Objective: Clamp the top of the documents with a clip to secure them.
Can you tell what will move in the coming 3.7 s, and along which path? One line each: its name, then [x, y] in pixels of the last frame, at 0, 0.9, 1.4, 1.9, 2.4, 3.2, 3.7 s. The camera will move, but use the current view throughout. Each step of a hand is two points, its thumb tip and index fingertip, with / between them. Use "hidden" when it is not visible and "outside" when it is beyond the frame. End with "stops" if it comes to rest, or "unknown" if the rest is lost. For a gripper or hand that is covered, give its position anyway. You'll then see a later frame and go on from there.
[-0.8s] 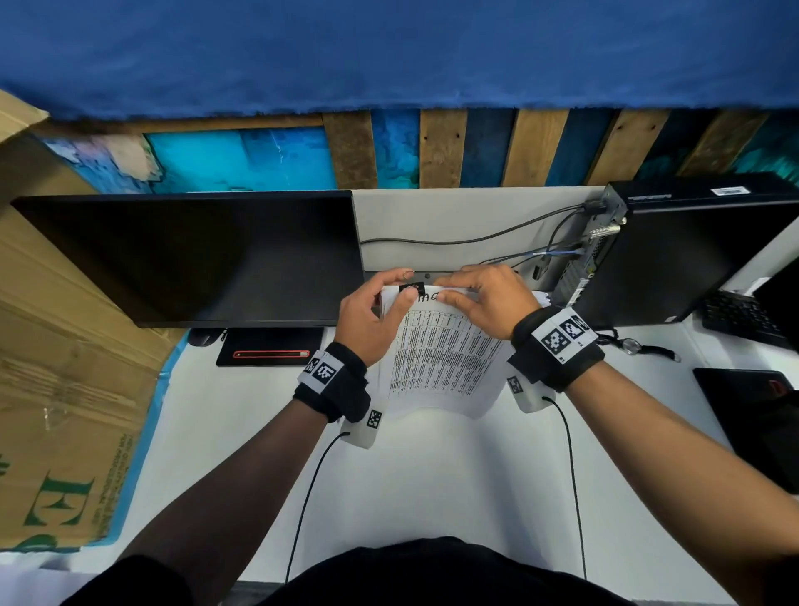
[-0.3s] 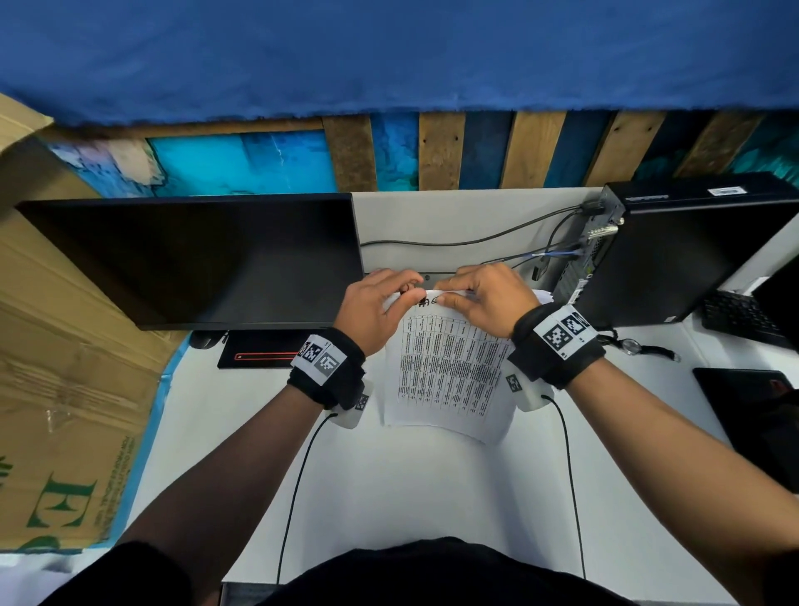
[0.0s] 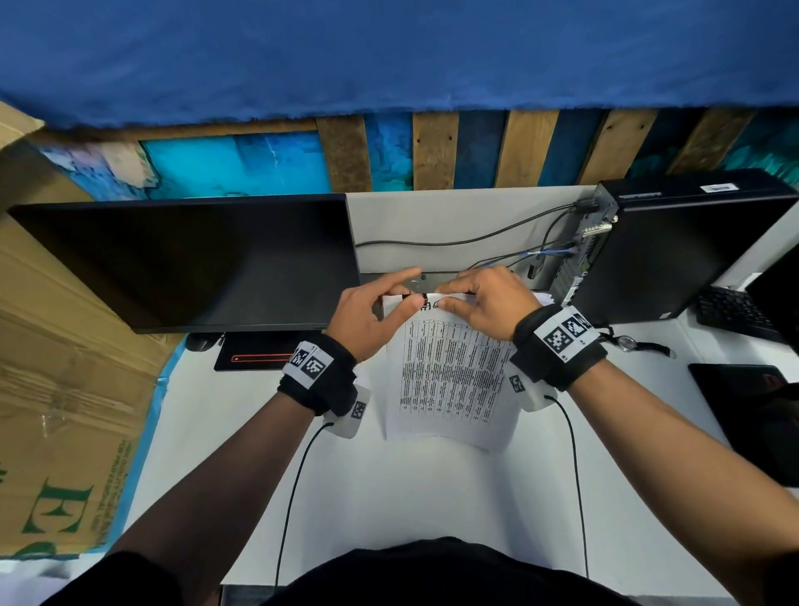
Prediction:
stack of printed documents: [452, 370] [432, 351] [413, 345] [418, 375] [421, 414] [428, 423] [428, 423]
black binder clip: [415, 297] [408, 294] [370, 265] [366, 285] [384, 327] [396, 348] [396, 348]
left hand: [417, 296]/[418, 271] [415, 323]/[403, 298] [376, 271]/[370, 291] [379, 307]/[377, 317] [375, 397]/[371, 394] [386, 433]/[366, 412] [395, 442]/[370, 418]
right hand: [440, 302]/[430, 290] [424, 297]/[423, 293] [474, 298]/[496, 285] [461, 369]/[461, 360] [468, 420]/[468, 413] [481, 438]/[488, 422] [495, 451]/[487, 445]

